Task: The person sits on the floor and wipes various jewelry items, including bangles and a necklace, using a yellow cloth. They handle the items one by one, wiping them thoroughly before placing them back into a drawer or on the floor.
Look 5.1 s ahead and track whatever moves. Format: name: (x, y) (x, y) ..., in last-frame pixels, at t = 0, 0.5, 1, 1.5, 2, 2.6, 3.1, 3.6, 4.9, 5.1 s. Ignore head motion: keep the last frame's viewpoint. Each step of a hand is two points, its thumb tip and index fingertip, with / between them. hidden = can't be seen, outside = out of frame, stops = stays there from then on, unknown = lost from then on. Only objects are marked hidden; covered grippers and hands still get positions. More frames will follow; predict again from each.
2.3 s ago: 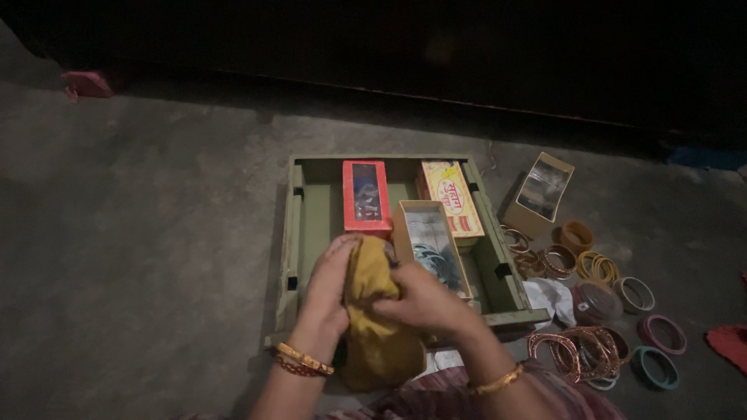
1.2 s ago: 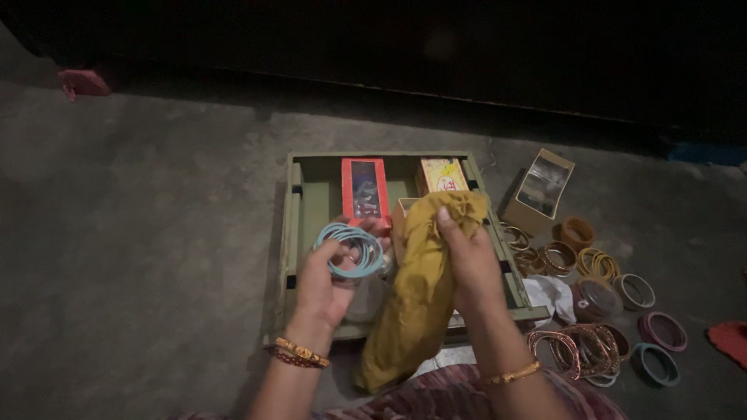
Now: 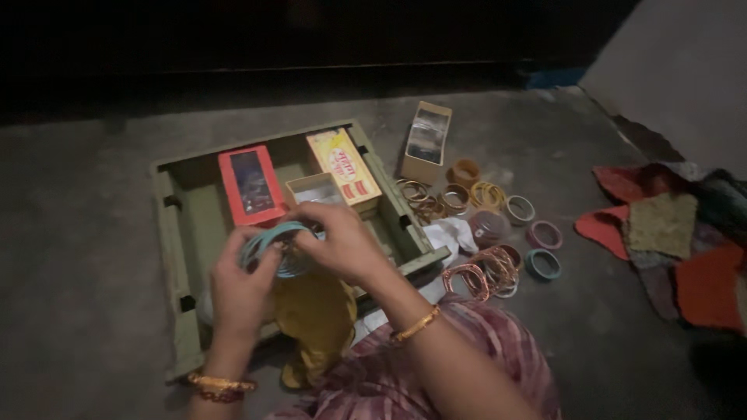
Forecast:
bunch of light teal bangles: (278, 247) (280, 260) (308, 242) (524, 206) (549, 291) (550, 290) (557, 311) stops
left hand: (277, 247)/(270, 243) (276, 250)/(275, 248) (286, 241)/(289, 235) (297, 240)/(305, 234) (358, 200)/(365, 198) (378, 199)/(382, 197) (283, 213)/(294, 210) (225, 239)/(237, 233) (224, 239)/(234, 234) (229, 241)/(239, 237)
right hand: (300, 235)/(291, 219) (296, 249)/(287, 234) (324, 247)/(313, 247) (519, 226)/(524, 224) (563, 288)/(562, 293) (554, 297)/(555, 295) (507, 228)/(510, 217) (339, 243)/(339, 235) (305, 258)/(303, 235) (308, 259)/(303, 236)

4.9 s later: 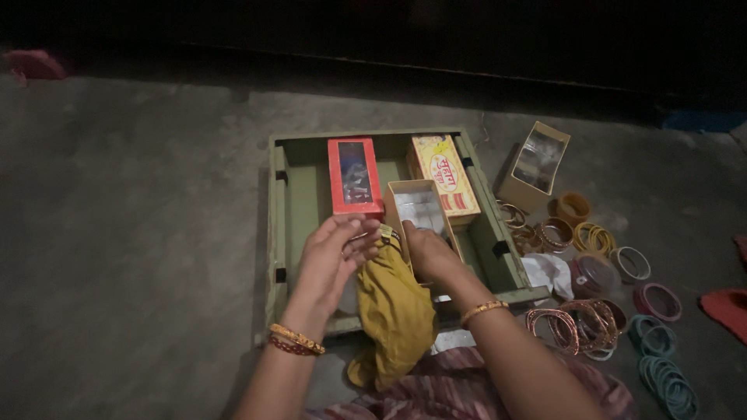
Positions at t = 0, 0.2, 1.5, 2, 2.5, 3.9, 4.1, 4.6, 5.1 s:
yellow cloth: (393, 309) (393, 309) (393, 309) (393, 309) (397, 302) (426, 281) (436, 273) (429, 314) (415, 333)
bunch of teal green bangles: hidden hidden (371, 240) (312, 218) (306, 217) (383, 228) (379, 225) (410, 255) (411, 248)
left hand: (353, 222)/(361, 219) (356, 225)/(364, 223) (369, 223)/(386, 223) (314, 204)/(319, 200) (292, 202)/(309, 197) (397, 250)/(399, 235) (390, 245)/(396, 232) (411, 278)/(410, 268) (396, 259)/(404, 247)
right hand: (405, 255)/(407, 233) (408, 256)/(407, 233) (389, 258)/(374, 240) (392, 235)/(395, 226) (404, 248)/(412, 245) (454, 209)/(457, 203) (453, 219)/(458, 204) (423, 216)/(408, 221) (382, 247)/(372, 229)

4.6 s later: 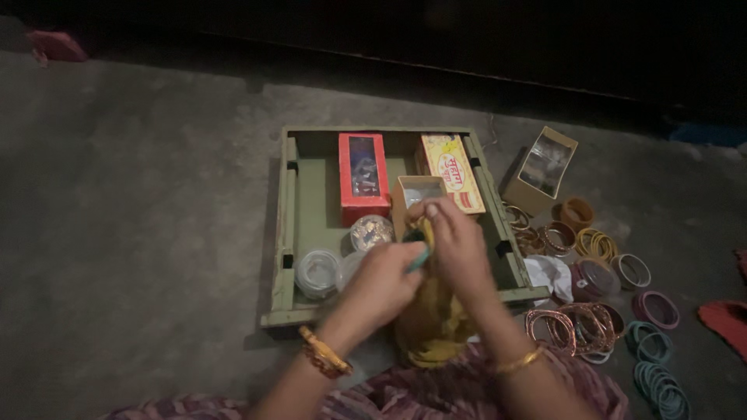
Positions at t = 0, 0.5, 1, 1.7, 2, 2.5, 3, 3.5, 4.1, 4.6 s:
yellow cloth: (433, 309) (425, 326) (437, 293) (446, 293) (432, 318) (430, 322) (435, 311) (435, 312) (434, 328) (441, 329)
bunch of teal green bangles: (417, 251) (418, 244) (420, 235) (412, 252) (394, 241) (406, 261) (407, 244) (403, 243) (399, 241) (410, 252)
left hand: (419, 271)/(418, 261) (404, 251)/(412, 241) (435, 259)/(439, 260) (415, 252)/(441, 249) (415, 257)/(424, 247) (403, 231)/(426, 250) (421, 263)/(432, 261) (414, 260)/(424, 265) (408, 261)/(413, 268) (416, 270)/(417, 278)
right hand: (433, 210)/(417, 214) (393, 237)/(384, 219) (466, 196)/(450, 194) (458, 209)/(456, 205) (421, 226)/(405, 212) (422, 223)/(417, 209) (430, 220)/(423, 207) (421, 224)/(424, 211) (415, 230)/(414, 214) (423, 231)/(421, 211)

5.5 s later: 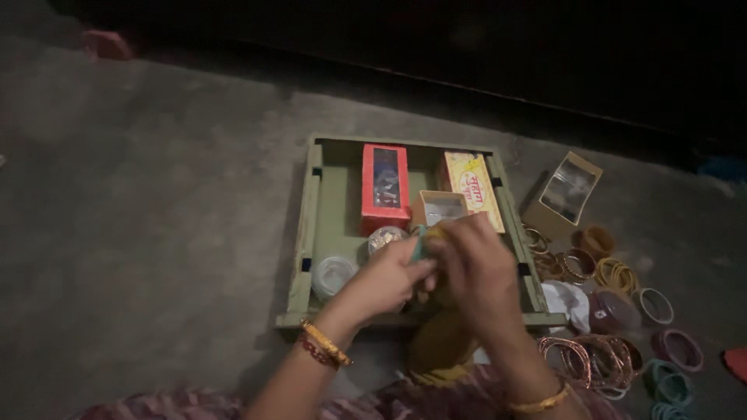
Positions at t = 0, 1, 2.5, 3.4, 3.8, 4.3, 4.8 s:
yellow cloth: (441, 338) (430, 348) (445, 339) (443, 350) (449, 338) (443, 348) (443, 352)
bunch of teal green bangles: (420, 245) (420, 237) (424, 261) (422, 277) (437, 272) (423, 267) hidden
left hand: (432, 264)/(440, 263) (414, 266)/(430, 253) (442, 291)/(442, 293) (439, 304)/(446, 292) (445, 298)/(447, 303) (436, 293)/(440, 293) (435, 289)/(446, 279)
right hand: (442, 244)/(442, 224) (425, 256)/(433, 237) (444, 243)/(445, 235) (431, 259)/(438, 241) (449, 239)/(453, 230) (433, 250)/(434, 239) (429, 268)/(431, 243)

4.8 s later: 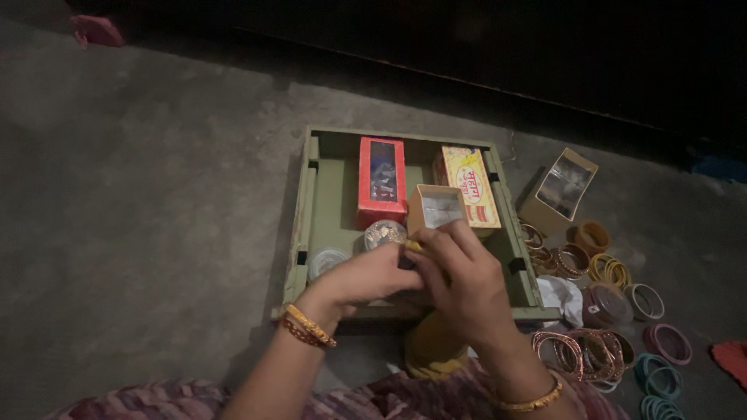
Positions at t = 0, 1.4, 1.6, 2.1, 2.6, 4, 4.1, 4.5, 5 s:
yellow cloth: (434, 343) (447, 317) (451, 314) (450, 318) (443, 337) (467, 292) (471, 286) (437, 277) (446, 324)
bunch of teal green bangles: hidden (420, 255) (423, 254) (429, 260) (411, 233) (437, 235) (438, 228) (400, 209) (428, 241)
left hand: (427, 280)/(439, 271) (431, 275)/(434, 273) (426, 282)/(435, 275) (438, 286)/(444, 282) (406, 271)/(430, 253) (441, 259)/(446, 263) (441, 252)/(445, 257) (420, 230)/(424, 219) (431, 274)/(429, 277)
right hand: (421, 260)/(423, 234) (435, 234)/(440, 221) (451, 226)/(453, 219) (444, 232)/(447, 220) (414, 259)/(411, 245) (508, 202)/(509, 209) (532, 200)/(516, 216) (444, 242)/(439, 217) (453, 221)/(440, 226)

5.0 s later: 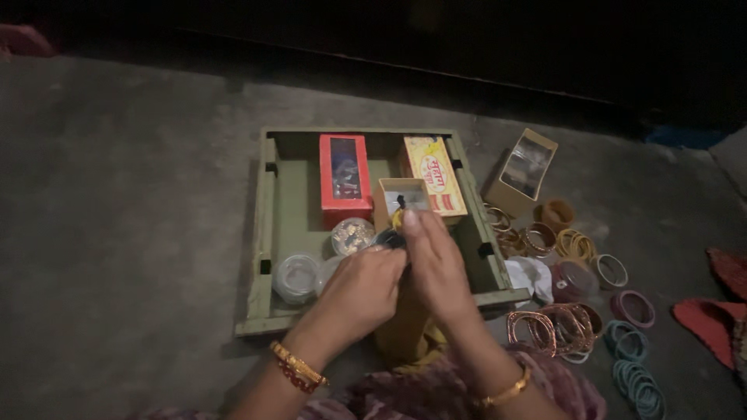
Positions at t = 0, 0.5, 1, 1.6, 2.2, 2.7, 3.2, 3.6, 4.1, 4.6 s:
yellow cloth: (409, 327) (392, 327) (403, 318) (397, 311) (399, 300) (403, 322) stops
bunch of teal green bangles: (390, 239) (365, 232) (394, 249) (414, 223) (374, 207) (361, 223) (373, 225) (382, 231) (461, 211) (633, 335)
left hand: (395, 273)/(394, 276) (366, 245)/(371, 234) (398, 269)/(390, 273) (413, 239)/(414, 251) (381, 229)/(371, 226) (335, 201)/(376, 209) (335, 199)/(394, 209) (336, 199)/(394, 220) (416, 201)/(445, 209) (565, 231)/(590, 246)
right hand: (413, 217)/(402, 223) (383, 240)/(382, 214) (402, 218)/(392, 233) (412, 238)/(409, 253) (401, 229)/(388, 237) (398, 220)/(397, 206) (364, 255)/(366, 233) (382, 254)/(371, 241) (458, 232)/(449, 219) (615, 349)/(623, 340)

